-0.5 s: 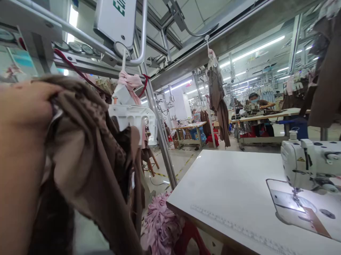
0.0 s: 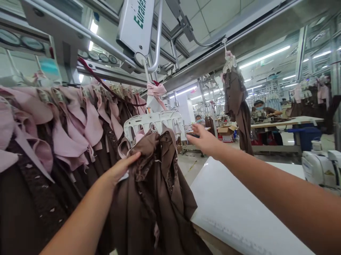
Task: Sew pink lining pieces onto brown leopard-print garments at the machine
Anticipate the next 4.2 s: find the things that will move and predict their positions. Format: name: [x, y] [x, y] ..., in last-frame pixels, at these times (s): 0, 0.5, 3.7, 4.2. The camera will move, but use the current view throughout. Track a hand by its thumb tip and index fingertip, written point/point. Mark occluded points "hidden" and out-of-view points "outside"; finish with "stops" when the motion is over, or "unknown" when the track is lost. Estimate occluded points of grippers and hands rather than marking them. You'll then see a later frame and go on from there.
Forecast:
brown garment piece with pink lining: hidden [136, 183] hidden [144, 178]
right hand: [185, 136]/[187, 126] [178, 134]/[180, 132] [182, 132]/[182, 130] [182, 133]/[183, 131]

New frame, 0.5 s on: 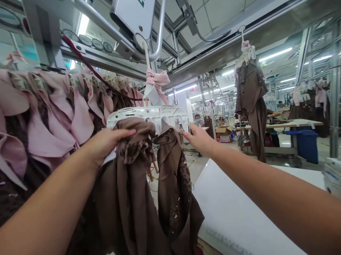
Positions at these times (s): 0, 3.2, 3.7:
brown garment piece with pink lining: [131, 191] hidden [140, 183]
white plastic clip hanger: [149, 119] [160, 119] [156, 119]

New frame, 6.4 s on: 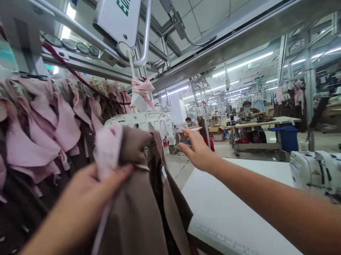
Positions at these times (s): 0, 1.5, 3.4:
brown leopard-print garment piece with pink trim: [131, 202] [226, 216] outside
left hand: [145, 172]/[141, 171] [207, 210]/[208, 207] [205, 194]/[199, 199]
right hand: [178, 146]/[179, 136] outside outside

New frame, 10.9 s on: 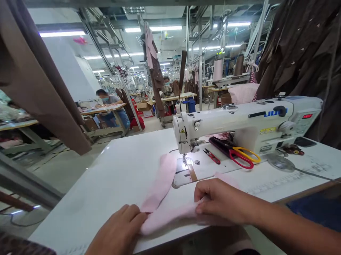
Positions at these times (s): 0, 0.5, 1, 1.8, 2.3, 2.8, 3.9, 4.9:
curved pink lining piece: [163, 202] [152, 193] [177, 213] [175, 199] [181, 202] [186, 205] [185, 191] [182, 184]
left hand: [137, 227]/[149, 222] [124, 176]/[129, 169] [123, 188]/[129, 183] [133, 179]/[136, 173] unknown
right hand: [198, 213]/[198, 208] [169, 200]/[175, 201] [159, 196]/[164, 196] [241, 231]/[217, 215] [228, 172]/[215, 171] [186, 204]/[178, 175] [190, 187]/[190, 170] [188, 187]/[187, 179]

